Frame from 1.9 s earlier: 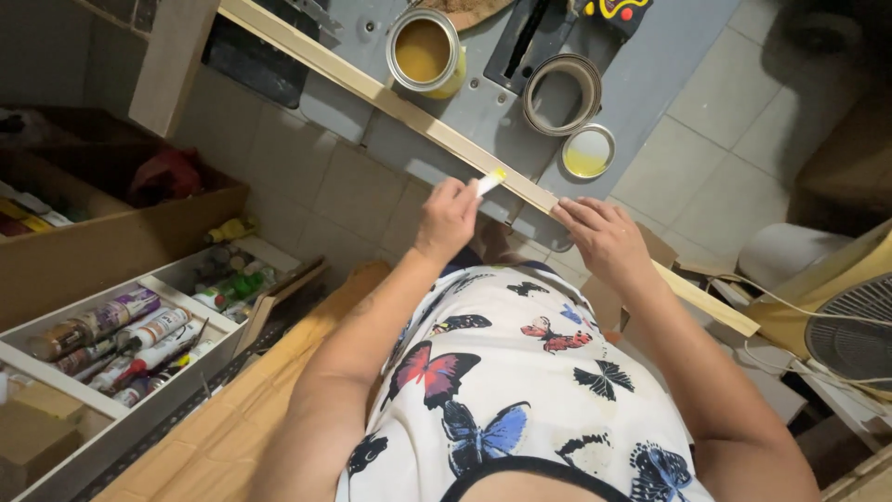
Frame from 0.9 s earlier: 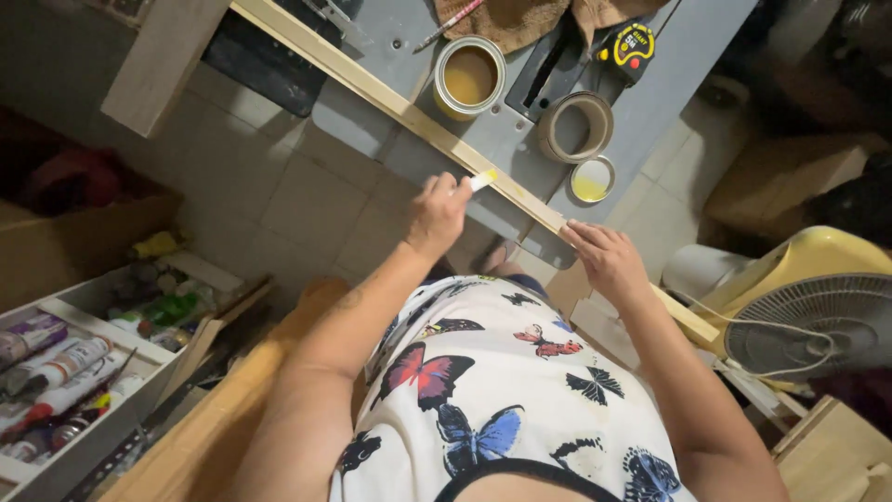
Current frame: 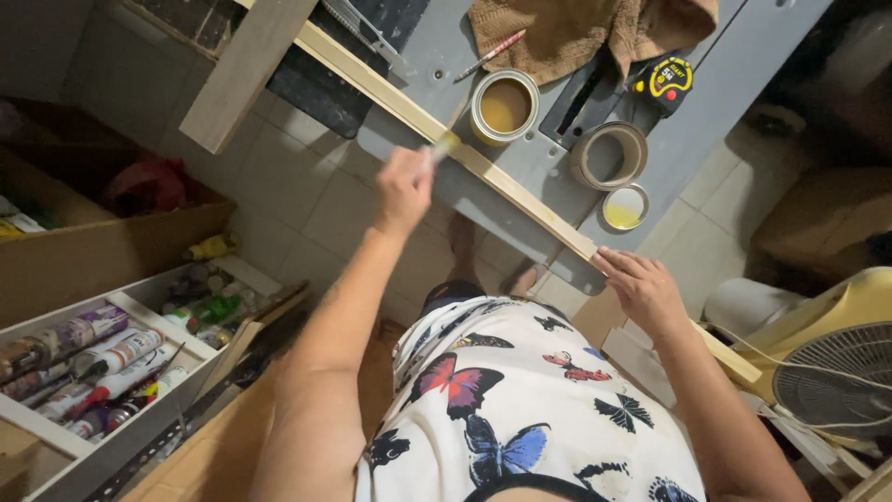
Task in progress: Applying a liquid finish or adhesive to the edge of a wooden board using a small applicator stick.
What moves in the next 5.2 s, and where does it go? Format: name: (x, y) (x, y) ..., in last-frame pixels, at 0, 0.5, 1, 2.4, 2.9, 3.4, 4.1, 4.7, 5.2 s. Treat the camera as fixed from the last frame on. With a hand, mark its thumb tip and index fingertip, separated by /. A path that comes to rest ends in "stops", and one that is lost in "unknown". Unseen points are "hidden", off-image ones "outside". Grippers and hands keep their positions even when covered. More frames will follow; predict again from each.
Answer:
small flat applicator stick: (439, 151) (417, 144) (388, 127) (426, 146) (466, 178) (498, 208) (404, 140) (352, 101) (495, 196)
left hand: (427, 166)/(428, 160) (412, 161)/(408, 147) (387, 141)/(381, 129) (414, 165)/(418, 156) (456, 195)/(454, 194) (487, 217)/(485, 213) (400, 147)/(402, 148) (348, 113)/(351, 114) (484, 210)/(491, 199)

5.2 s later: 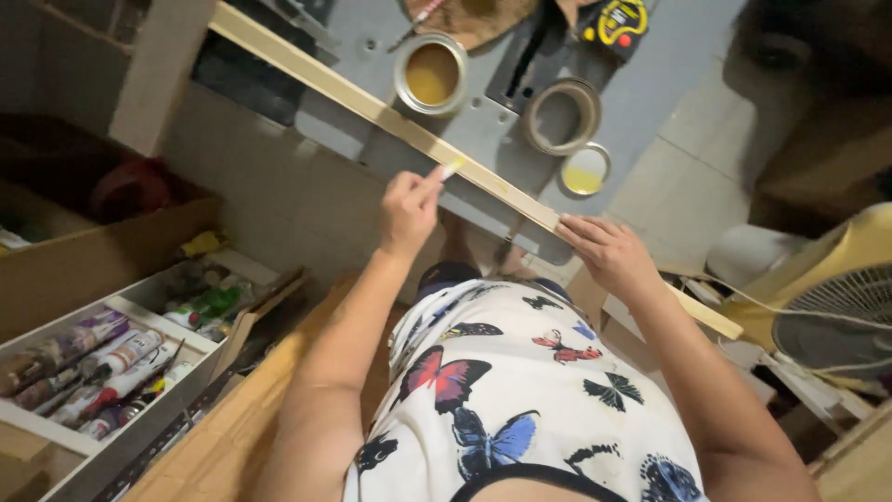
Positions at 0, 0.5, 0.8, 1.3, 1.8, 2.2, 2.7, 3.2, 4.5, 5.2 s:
small flat applicator stick: (447, 170) (471, 191) (503, 218) (516, 229) (501, 216) (486, 205) (429, 175) (453, 191) (442, 196) (406, 80)
left hand: (438, 185)/(443, 174) (462, 206)/(467, 190) (491, 229)/(498, 219) (512, 237)/(510, 238) (495, 226)/(495, 229) (480, 214)/(480, 218) (422, 189)/(424, 192) (445, 202)/(447, 196) (433, 213)/(434, 193) (387, 90)/(388, 81)
right hand: (577, 249)/(556, 229) (612, 276)/(590, 250) (613, 275)/(598, 253) (614, 275)/(600, 256) (615, 276)/(600, 256) (615, 275)/(601, 256) (616, 274)/(601, 255) (615, 273)/(599, 254) (617, 277)/(601, 257) (621, 275)/(616, 266)

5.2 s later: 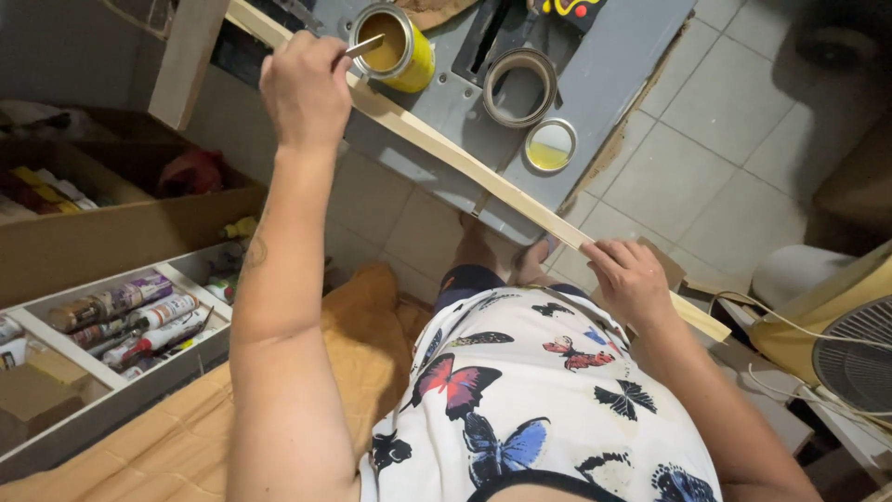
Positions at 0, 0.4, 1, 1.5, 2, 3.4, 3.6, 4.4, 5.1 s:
small flat applicator stick: (361, 47) (374, 48) (345, 49) (336, 57) (295, 40) (539, 250) (545, 254) (582, 278) (560, 261)
left hand: (344, 57)/(343, 48) (360, 58)/(362, 46) (336, 69)/(350, 73) (331, 56)/(340, 60) (321, 52)/(311, 28) (536, 261)/(536, 254) (544, 263)/(543, 254) (579, 291)/(575, 278) (560, 275)/(555, 263)
right hand: (592, 258)/(584, 248) (602, 263)/(591, 255) (621, 274)/(603, 264) (634, 281)/(607, 267) (640, 287)/(612, 270) (636, 292)/(617, 281) stops

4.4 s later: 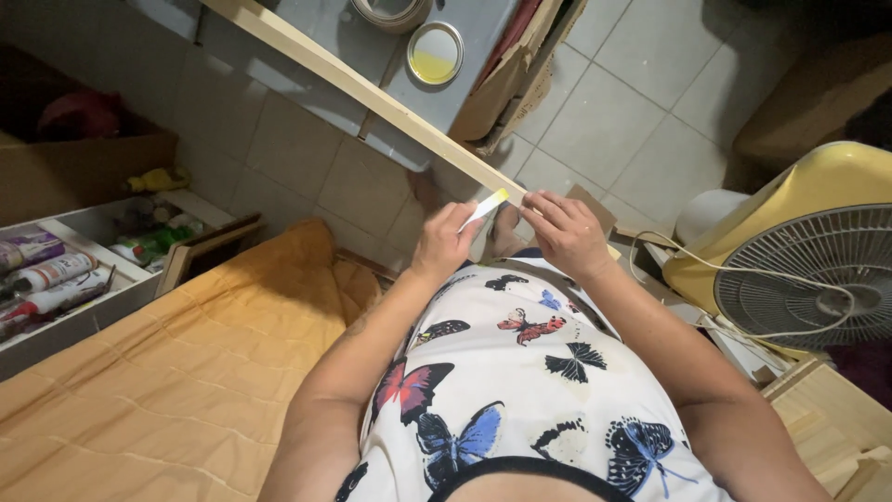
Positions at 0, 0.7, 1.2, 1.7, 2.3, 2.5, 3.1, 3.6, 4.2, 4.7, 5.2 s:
small flat applicator stick: (485, 208) (465, 192) (502, 205) (493, 197) (501, 207) (495, 191) (479, 194) (471, 183) (413, 147) (425, 164) (495, 203)
left hand: (481, 222)/(479, 209) (465, 207)/(460, 195) (494, 220)/(489, 208) (483, 211)/(479, 199) (491, 221)/(486, 207) (486, 207)/(480, 192) (473, 210)/(467, 197) (467, 200)/(459, 182) (415, 163)/(404, 147) (425, 183)/(414, 167) (486, 220)/(482, 203)

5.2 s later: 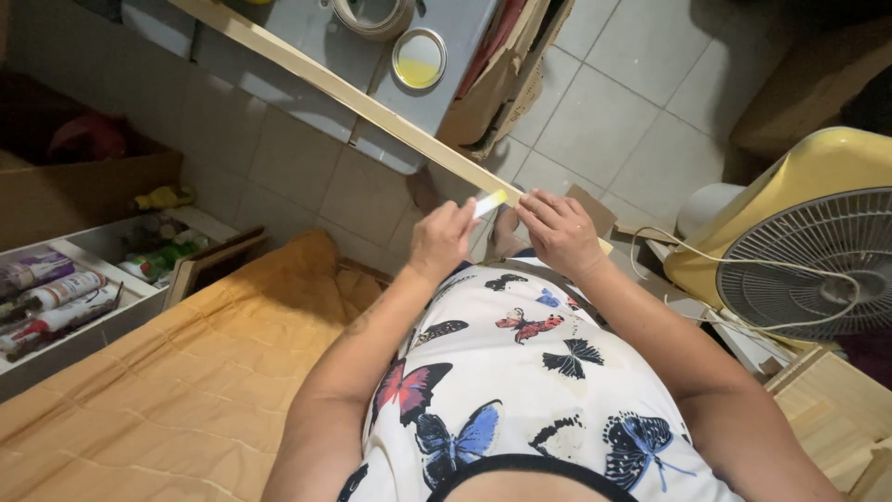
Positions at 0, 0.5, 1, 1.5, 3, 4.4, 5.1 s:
small flat applicator stick: (488, 205) (466, 195) (492, 210) (389, 148) (328, 115) (286, 79) (257, 116)
left hand: (479, 222)/(475, 205) (460, 213)/(452, 196) (480, 227)/(478, 211) (392, 165)/(380, 151) (318, 118)/(324, 128) (275, 87)/(284, 105) (251, 130)/(272, 142)

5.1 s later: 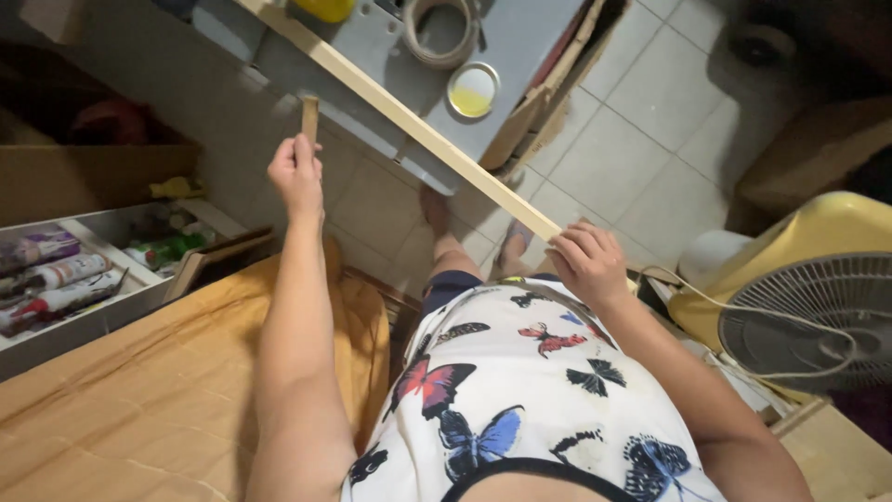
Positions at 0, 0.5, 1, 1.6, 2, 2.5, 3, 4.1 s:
small flat applicator stick: (309, 123) (411, 128) (473, 92) (488, 87) (499, 96) (564, 228) (570, 238) (557, 230)
round metal can lid: (472, 91) (472, 91) (476, 93) (478, 100) (489, 103) (552, 238) (564, 242) (555, 240)
left hand: (302, 135)/(318, 149) (432, 155)/(413, 146) (467, 131)/(458, 61) (468, 124)/(462, 80) (484, 127)/(473, 85) (553, 266)/(543, 211) (556, 266)/(555, 212) (560, 256)/(561, 191)
right hand: (552, 248)/(551, 242) (551, 241)/(554, 240) (558, 238)/(556, 245) (558, 237)/(564, 240) (556, 238)/(564, 235) (549, 241)/(577, 233) (568, 269)/(599, 234) (537, 244)/(542, 225)

